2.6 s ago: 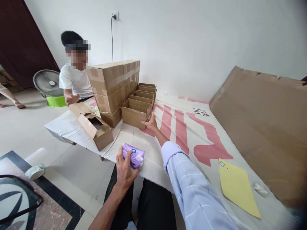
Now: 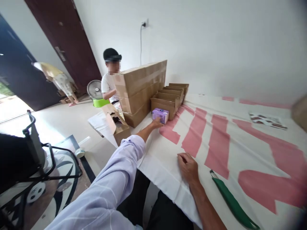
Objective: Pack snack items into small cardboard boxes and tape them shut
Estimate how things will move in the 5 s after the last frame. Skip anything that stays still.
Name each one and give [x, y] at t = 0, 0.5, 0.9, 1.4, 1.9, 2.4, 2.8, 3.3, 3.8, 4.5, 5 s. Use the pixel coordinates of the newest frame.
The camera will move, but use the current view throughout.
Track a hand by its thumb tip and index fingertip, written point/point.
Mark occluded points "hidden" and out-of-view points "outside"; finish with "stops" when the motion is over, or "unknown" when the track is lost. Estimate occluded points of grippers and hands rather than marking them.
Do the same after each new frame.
small open cardboard box: [119, 128] [119, 128] [119, 128] [119, 129] [129, 137] [156, 168] [155, 168] [155, 165] [150, 164] [149, 160] [157, 162]
left hand: [167, 122]/[165, 119] [120, 114]/[120, 110] [108, 117]/[108, 118] [108, 119]/[107, 119] [116, 129]/[113, 129] [135, 160]/[137, 151] [142, 159]/[145, 149] [143, 160]/[145, 146] [142, 159]/[143, 147] [143, 153]/[145, 142] [146, 156]/[145, 144]
right hand: [178, 155]/[176, 156] [177, 155]/[176, 156] [177, 155]/[176, 156] [173, 154]/[174, 155] [146, 135]/[147, 130] [185, 169]/[180, 156] [172, 159]/[172, 153] [174, 147]/[180, 153] [207, 150]/[206, 155] outside outside

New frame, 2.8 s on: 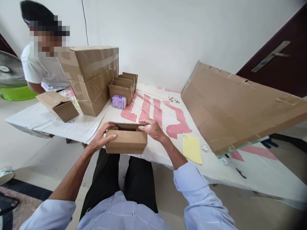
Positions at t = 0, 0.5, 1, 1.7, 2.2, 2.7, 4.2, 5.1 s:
left hand: [116, 134]/[116, 127] [117, 135]/[116, 125] [116, 136]/[113, 127] [115, 131]/[115, 122] [118, 132]/[115, 124] [109, 123]/[115, 123] [112, 125]/[115, 129] [118, 137]/[118, 128]
right hand: [138, 127]/[137, 124] [138, 118]/[142, 122] [155, 116]/[155, 119] [208, 146]/[206, 148] [204, 150]/[203, 151] [202, 143]/[204, 148] [135, 134]/[134, 135] [135, 149]/[135, 151]

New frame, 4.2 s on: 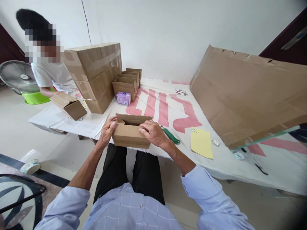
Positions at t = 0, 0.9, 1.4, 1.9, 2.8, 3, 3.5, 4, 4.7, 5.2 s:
pastel wet wipes pack: hidden [131, 132] [131, 132] [131, 132] [130, 132] [130, 132] [129, 133] [129, 133] [128, 133] [145, 114]
left hand: [116, 121]/[120, 125] [123, 132]/[123, 124] [110, 123]/[116, 115] [117, 131]/[117, 121] [119, 142]/[113, 116] [123, 141]/[119, 116] [123, 142]/[118, 117] [123, 143]/[119, 118] [123, 145]/[117, 118] [125, 135]/[120, 112]
right hand: [139, 129]/[138, 130] [139, 143]/[139, 145] [139, 143]/[139, 146] [147, 129]/[150, 132] [142, 133]/[140, 133] [139, 135]/[138, 132] [140, 135]/[138, 132] [138, 136]/[133, 131] [136, 138]/[130, 130] [155, 119]/[150, 103]

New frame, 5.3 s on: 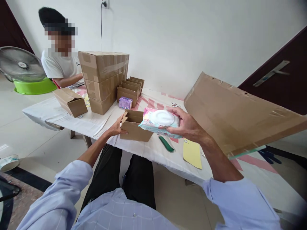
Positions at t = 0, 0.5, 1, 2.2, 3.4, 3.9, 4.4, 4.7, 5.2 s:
small open cardboard box: [135, 128] [150, 118] stops
pastel wet wipes pack: [160, 121] [159, 143] [139, 141] [125, 120] [130, 100] [132, 91] [125, 113] [121, 129] [120, 135]
left hand: [128, 134]/[126, 112] [141, 125]/[136, 107] [130, 142]/[130, 131] [121, 115]/[120, 115] [120, 99]/[121, 94] [122, 92]/[123, 83] [119, 115]/[118, 107] [118, 132]/[116, 124] [110, 140]/[115, 128]
right hand: [166, 128]/[163, 112] [162, 147]/[161, 134] [142, 143]/[143, 134] [134, 117]/[128, 119] [144, 100]/[136, 98] [146, 91]/[138, 89] [134, 117]/[130, 115] [127, 132]/[126, 127] [143, 134]/[146, 123]

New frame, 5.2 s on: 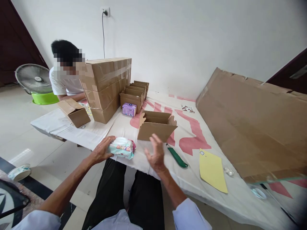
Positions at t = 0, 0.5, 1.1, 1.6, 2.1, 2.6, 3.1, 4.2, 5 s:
small open cardboard box: [156, 127] [155, 127] [128, 111] [126, 112] [125, 112] [139, 113] [124, 112] [135, 98] [135, 98]
pastel wet wipes pack: [121, 148] [121, 150] [122, 150] [123, 149] [124, 149] [125, 150] [124, 150] [117, 122] [125, 115]
left hand: [111, 153]/[116, 140] [115, 156]/[115, 141] [114, 158]/[118, 140] [114, 156]/[120, 140] [115, 157]/[122, 139] [115, 156]/[123, 140] [115, 157]/[121, 141] [117, 129]/[107, 118] [128, 120]/[119, 110]
right hand: [148, 147]/[150, 135] [165, 131]/[165, 130] [134, 113]/[133, 113] [132, 112]/[131, 108] [132, 113]/[131, 105] [148, 124]/[147, 122] [129, 114]/[127, 107] [140, 144]/[138, 146] [141, 144]/[139, 147]

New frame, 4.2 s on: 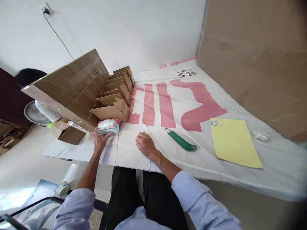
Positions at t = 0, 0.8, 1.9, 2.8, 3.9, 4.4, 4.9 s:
pastel wet wipes pack: [108, 127] [116, 115] [119, 105] stops
small cardboard box with folded flaps: [68, 132] [68, 132] [68, 132] [69, 132] [77, 134] [80, 134] hidden
left hand: [111, 134]/[97, 127] [120, 119]/[108, 114] [124, 107]/[113, 103] [72, 133]/[72, 133] [66, 134]/[63, 136] [70, 136]/[69, 137] unknown
right hand: [137, 140]/[136, 143] [139, 140]/[138, 143] [140, 139]/[139, 142] [139, 137]/[139, 139] [139, 137]/[139, 139] [139, 137]/[139, 138] [96, 142]/[100, 130]

